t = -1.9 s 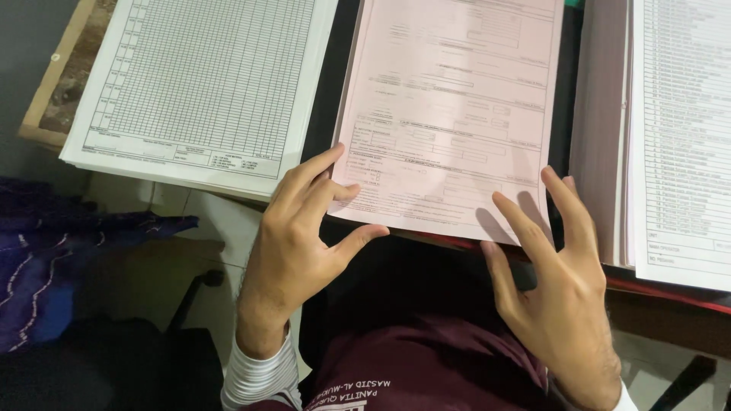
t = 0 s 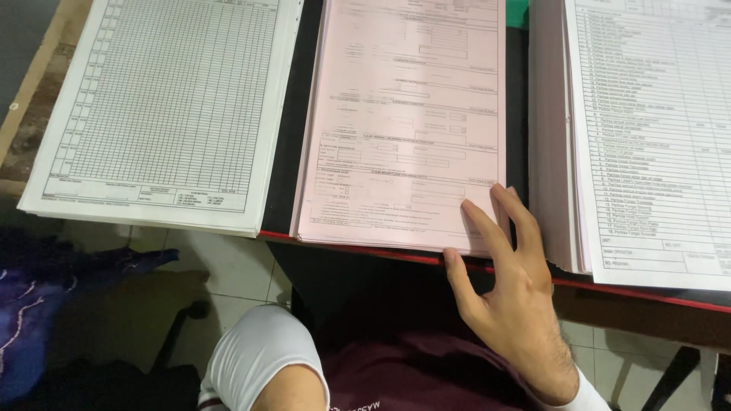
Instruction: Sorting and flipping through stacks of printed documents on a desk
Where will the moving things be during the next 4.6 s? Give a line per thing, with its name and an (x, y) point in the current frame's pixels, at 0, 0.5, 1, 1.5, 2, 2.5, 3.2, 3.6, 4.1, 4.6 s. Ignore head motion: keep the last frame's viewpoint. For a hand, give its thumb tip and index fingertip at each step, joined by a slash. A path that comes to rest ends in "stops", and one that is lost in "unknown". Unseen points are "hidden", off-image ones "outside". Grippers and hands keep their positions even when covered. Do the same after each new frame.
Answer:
white checklist sheet: (662, 126) (662, 126) (662, 126) (662, 126) (662, 126) outside (511, 155) (265, 149) (211, 128) (219, 117)
right hand: (452, 252)/(466, 207) (454, 253)/(469, 206) (450, 252)/(467, 207) (453, 250)/(462, 219) (625, 262)/(658, 224) (729, 270)/(723, 197) (488, 258)/(461, 247) (384, 223)/(354, 227) (314, 227)/(263, 213) (321, 235)/(271, 207)

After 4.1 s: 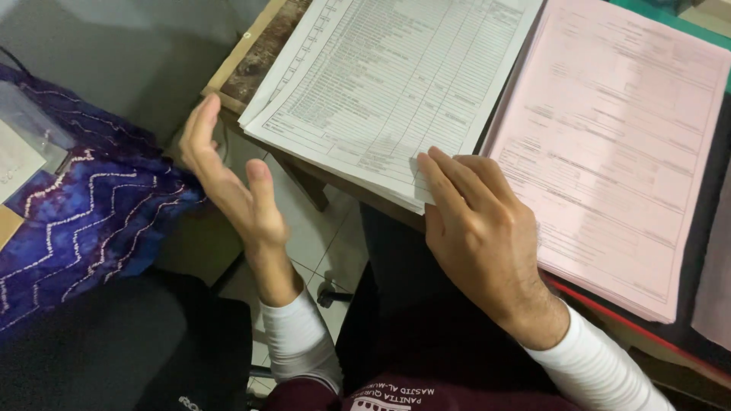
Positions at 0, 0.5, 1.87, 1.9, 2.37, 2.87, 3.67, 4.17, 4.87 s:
white checklist sheet: (400, 74) (409, 68) (387, 58) stops
pink four-panel form: outside outside outside outside outside outside (727, 166) (719, 158) (682, 152)
left hand: (251, 167)/(212, 103) (293, 157)/(262, 111) (575, 290)/(575, 271) (591, 297)/(590, 279) (610, 282)/(594, 268) (609, 281)/(589, 274) (612, 283)/(582, 275) (606, 283)/(591, 273) (550, 262)/(548, 236)
right hand: (452, 189)/(422, 159) (461, 196)/(438, 154) outside outside outside outside (621, 274)/(603, 233) (623, 295)/(634, 260) (642, 301)/(651, 263)

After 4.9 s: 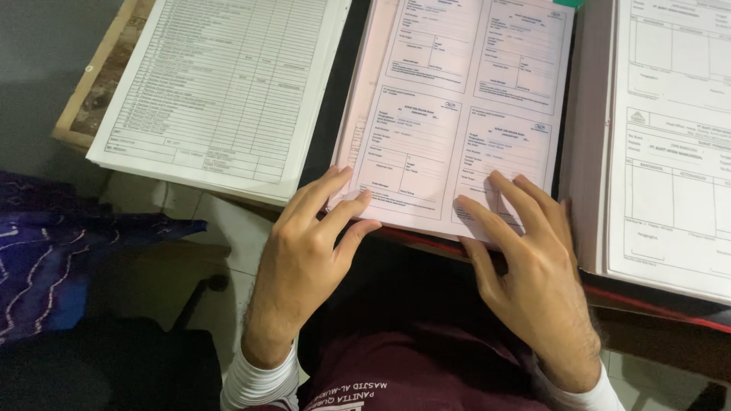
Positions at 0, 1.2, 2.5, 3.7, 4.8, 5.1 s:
pink four-panel form: (466, 97) (423, 98) stops
white two-table form: (680, 114) (680, 114) outside outside (382, 113) (253, 87)
left hand: (377, 224)/(367, 200) (377, 224)/(365, 189) (386, 224)/(366, 195) (384, 228)/(363, 194) (294, 204)/(286, 205) (134, 175)/(133, 181)
right hand: (470, 241)/(461, 204) (459, 239)/(476, 193) outside/(726, 213) outside/(730, 252) (421, 227)/(417, 245) (309, 210)/(297, 218)

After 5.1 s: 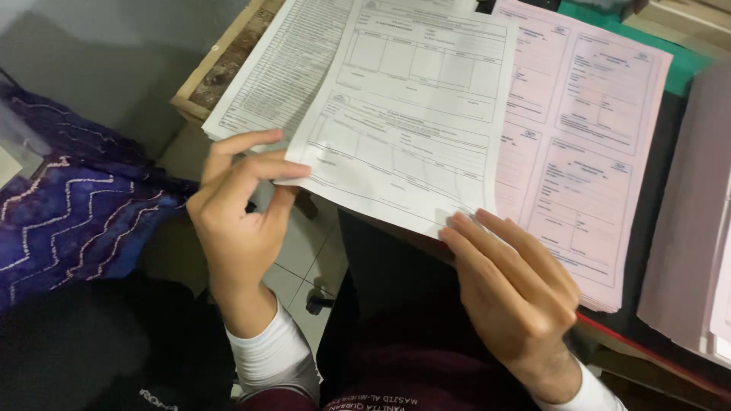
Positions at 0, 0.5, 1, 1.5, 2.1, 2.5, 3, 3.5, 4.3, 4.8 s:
white two-table form: (411, 103) (336, 67) (335, 69) (337, 67) stops
left hand: (295, 163)/(301, 170) (214, 158)/(205, 108) (220, 149)/(214, 126) (227, 145)/(215, 131) (223, 144)/(214, 129) (236, 172)/(223, 127) (314, 203)/(316, 152) (351, 182)/(332, 152) (526, 265)/(518, 232) (489, 249)/(486, 202)
right hand: (454, 227)/(445, 233) (339, 175)/(324, 174) (340, 188)/(311, 184) (385, 195)/(363, 164) (352, 213)/(357, 175) (351, 213)/(356, 175) (467, 295)/(489, 255) unknown

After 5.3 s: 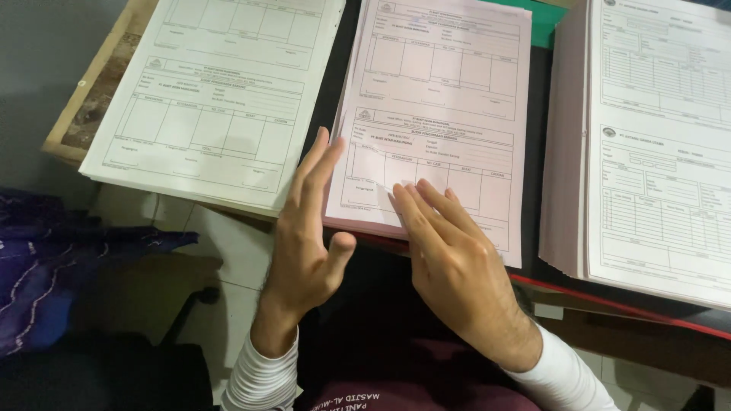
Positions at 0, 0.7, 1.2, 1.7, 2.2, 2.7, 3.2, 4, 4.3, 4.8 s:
pink two-table form: (434, 120) (190, 70) (87, 20) stops
white form with round logos: (665, 131) (665, 131) (665, 131) (665, 131) (665, 131) (665, 131) (419, 98) (437, 103) (442, 96) (448, 100)
pink sheet with dense grid: hidden hidden hidden hidden hidden hidden hidden (324, 125) (314, 131) (577, 163)
left hand: (346, 244)/(341, 145) (196, 178)/(185, 133) (161, 161)/(152, 114) (130, 147)/(120, 105) (124, 149)/(119, 108) (119, 147)/(114, 107) (124, 152)/(116, 109) (125, 150)/(120, 106) (125, 150)/(121, 107) (132, 149)/(125, 106)
right hand: (421, 230)/(400, 191) (239, 200)/(256, 149) (200, 171)/(210, 132) (211, 159)/(221, 135) (258, 144)/(262, 122) (239, 154)/(249, 121) (258, 142)/(267, 99) (330, 144)/(334, 150) (327, 141)/(324, 134) (326, 163)/(339, 154)

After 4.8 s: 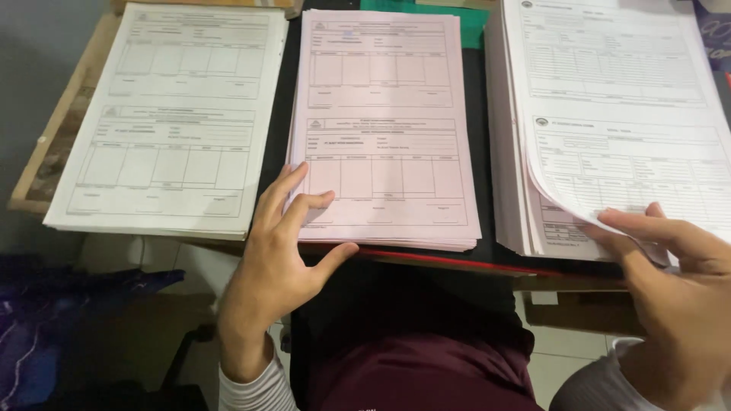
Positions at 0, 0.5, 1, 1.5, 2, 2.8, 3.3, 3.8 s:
white form with round logos: (623, 120) (656, 80) (603, 189) (502, 177) (480, 149) (462, 149) stops
pink sheet with dense grid: (716, 153) outside outside outside outside outside outside outside
left hand: (355, 248)/(332, 200) (382, 263)/(355, 207) (530, 361)/(555, 352) (444, 315)/(464, 302) (509, 349)/(438, 277) (605, 371)/(533, 323) outside outside
right hand: (602, 220)/(618, 208) (705, 215)/(693, 195) (609, 359)/(600, 361) (666, 315)/(669, 333) (646, 290)/(654, 303) outside outside outside

